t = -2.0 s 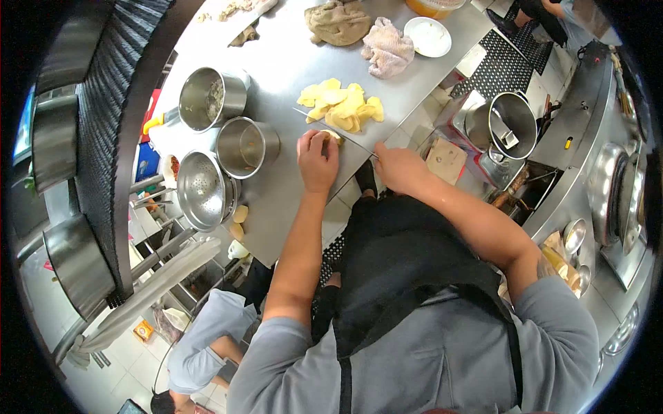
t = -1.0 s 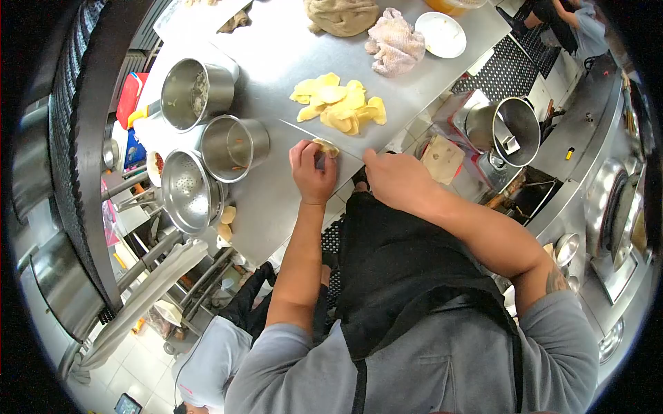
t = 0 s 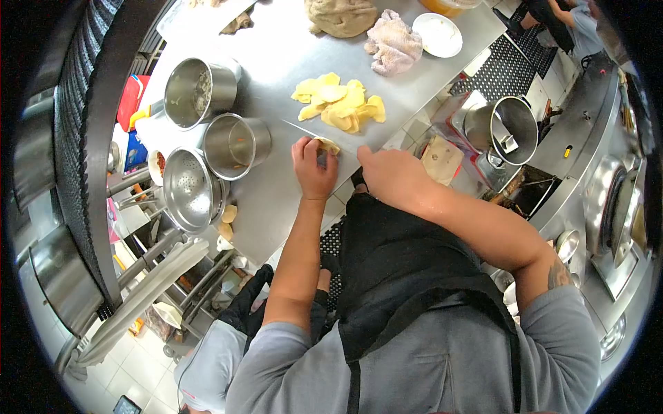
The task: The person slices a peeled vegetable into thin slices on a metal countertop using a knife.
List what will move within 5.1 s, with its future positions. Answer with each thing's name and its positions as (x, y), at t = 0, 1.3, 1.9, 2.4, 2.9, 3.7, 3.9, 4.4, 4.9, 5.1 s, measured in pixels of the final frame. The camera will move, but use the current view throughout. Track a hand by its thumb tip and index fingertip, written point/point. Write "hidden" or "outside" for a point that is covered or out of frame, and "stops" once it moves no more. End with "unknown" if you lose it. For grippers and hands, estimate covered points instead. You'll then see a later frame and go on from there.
long knife with orange handle: (340, 148) (327, 140) (331, 145) (319, 138) (326, 141) (324, 142) (319, 136) (329, 145) stops
right hand: (373, 167)/(375, 162) (354, 158)/(356, 154) (363, 166)/(365, 162) (350, 158)/(352, 155) (359, 162)/(360, 156) (358, 166)/(358, 159) (351, 158)/(351, 152) (364, 166)/(364, 160) (363, 170)/(365, 166) (358, 167)/(359, 164)

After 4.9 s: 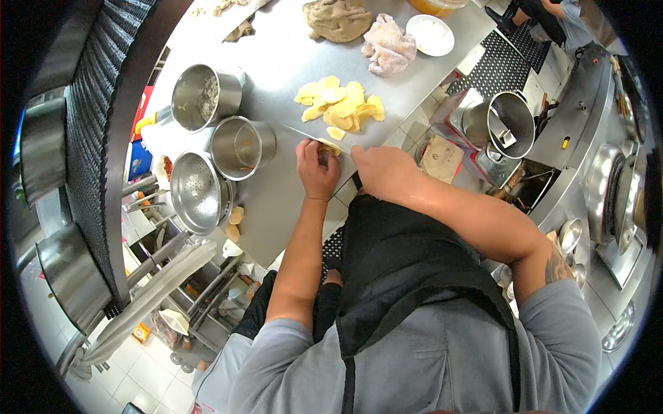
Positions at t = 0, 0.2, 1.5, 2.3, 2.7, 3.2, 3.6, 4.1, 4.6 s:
long knife with orange handle: (334, 147) (330, 145) (331, 148) (329, 141) (333, 149) (321, 139) (322, 136) (331, 149) (321, 140)

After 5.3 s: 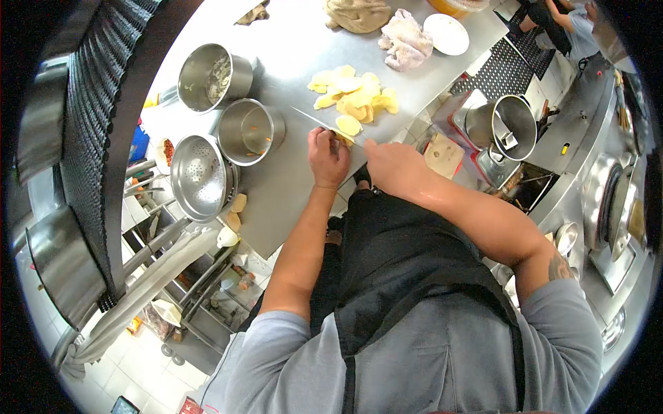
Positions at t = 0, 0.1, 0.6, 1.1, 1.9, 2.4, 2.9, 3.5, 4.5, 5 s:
long knife with orange handle: (344, 136) (344, 135) (342, 135) (331, 126) (385, 112) (407, 99) (402, 100) (397, 111) (359, 138) (359, 140)
small stack of thin yellow slices: (348, 124) (348, 124) (348, 124) (348, 124) (352, 125) (362, 107) (354, 108) (346, 109) stops
left hand: (343, 141)/(334, 133) (342, 140)/(333, 132) (344, 140)/(335, 134) (346, 141)/(335, 134) (356, 150)/(350, 130) (371, 119)/(350, 108) (391, 136)/(396, 100) (341, 148)/(327, 124) (342, 140)/(336, 132) (343, 139)/(337, 129)
right hand: (377, 161)/(378, 155) (376, 159)/(377, 154) (374, 159)/(375, 155) (363, 147)/(364, 143) (402, 139)/(409, 130) (431, 131)/(441, 120) (433, 131)/(438, 116) (427, 146)/(431, 134) (397, 163)/(400, 156) (396, 167)/(398, 161)

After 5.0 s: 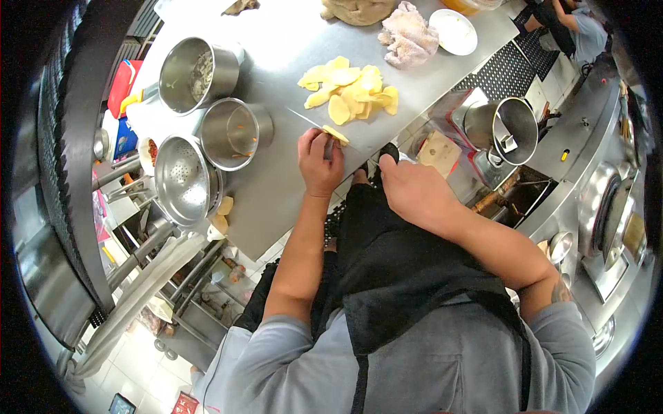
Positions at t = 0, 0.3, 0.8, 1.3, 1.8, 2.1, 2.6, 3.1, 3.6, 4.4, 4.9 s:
long knife with orange handle: (352, 147) (356, 148) (354, 148) (348, 139) (349, 146) (351, 149) (350, 147) (343, 144) (332, 133) (346, 146) (346, 146)
right hand: (392, 178)/(394, 172) (392, 179)/(395, 173) (390, 179)/(393, 173) (386, 167)/(387, 163) (387, 176)/(390, 171) (386, 178)/(389, 174) (387, 174)/(390, 170) (379, 167)/(381, 164) (367, 159)/(369, 153) (383, 174)/(386, 166) (382, 173)/(384, 168)

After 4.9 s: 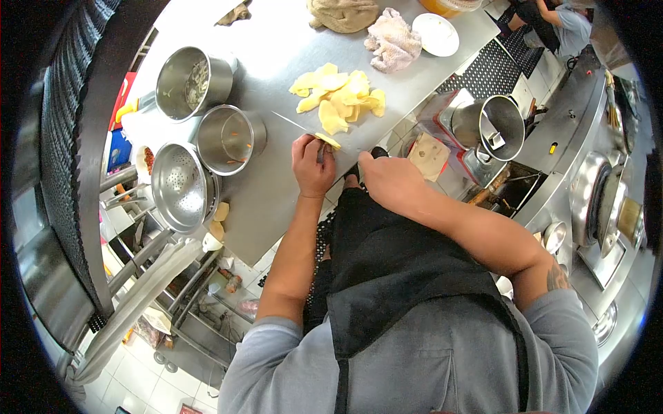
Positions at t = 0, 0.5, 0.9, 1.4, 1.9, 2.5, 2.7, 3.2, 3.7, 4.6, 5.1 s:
long knife with orange handle: (337, 148) (334, 131) (346, 130) (337, 141) (346, 140) (345, 149) (344, 149) (345, 153) (343, 154) (340, 158) (338, 160)
peeled yellow vegetable chunk: (326, 141) (329, 142) (316, 145) (327, 150) (314, 149) (321, 155) (321, 155) (319, 157) (318, 160) stops
left hand: (327, 146)/(322, 139) (328, 145)/(321, 139) (328, 146)/(309, 137) (321, 157)/(321, 138) (316, 156)/(302, 145) (325, 169)/(321, 159) (325, 168)/(321, 159) (324, 169)/(322, 161) (321, 169)/(318, 163) (321, 175)/(317, 174) (320, 175)/(318, 175)
right hand: (372, 171)/(374, 167) (370, 164)/(375, 158) (379, 158)/(385, 153) (370, 166)/(375, 159) (373, 162)/(374, 155) (359, 163)/(366, 169) (359, 163)/(365, 168) (360, 169)/(367, 175) (359, 170)/(369, 175) (354, 175)/(365, 178) (354, 178)/(365, 185)

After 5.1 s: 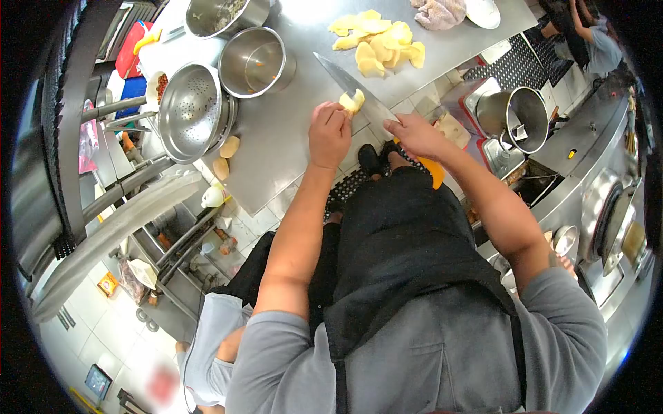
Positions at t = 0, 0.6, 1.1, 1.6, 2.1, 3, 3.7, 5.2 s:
long knife with orange handle: (370, 103) (365, 106) (365, 108) (363, 114) (403, 89) (380, 114) (373, 120) (377, 116)
peeled yellow vegetable chunk: (347, 103) (346, 107) (349, 111) (354, 111) (358, 112) (350, 105) stops
left hand: (349, 115)/(347, 114) (346, 116)/(345, 113) (346, 117)/(344, 114) (355, 102)/(350, 100) (355, 86)/(348, 67) (348, 120)/(349, 107) stops
right hand: (384, 124)/(393, 136) (379, 125)/(389, 135) (377, 129)/(387, 141) (362, 127)/(370, 132) (413, 125)/(415, 139) (395, 137)/(397, 149) (393, 142)/(398, 152) (393, 143)/(401, 155)

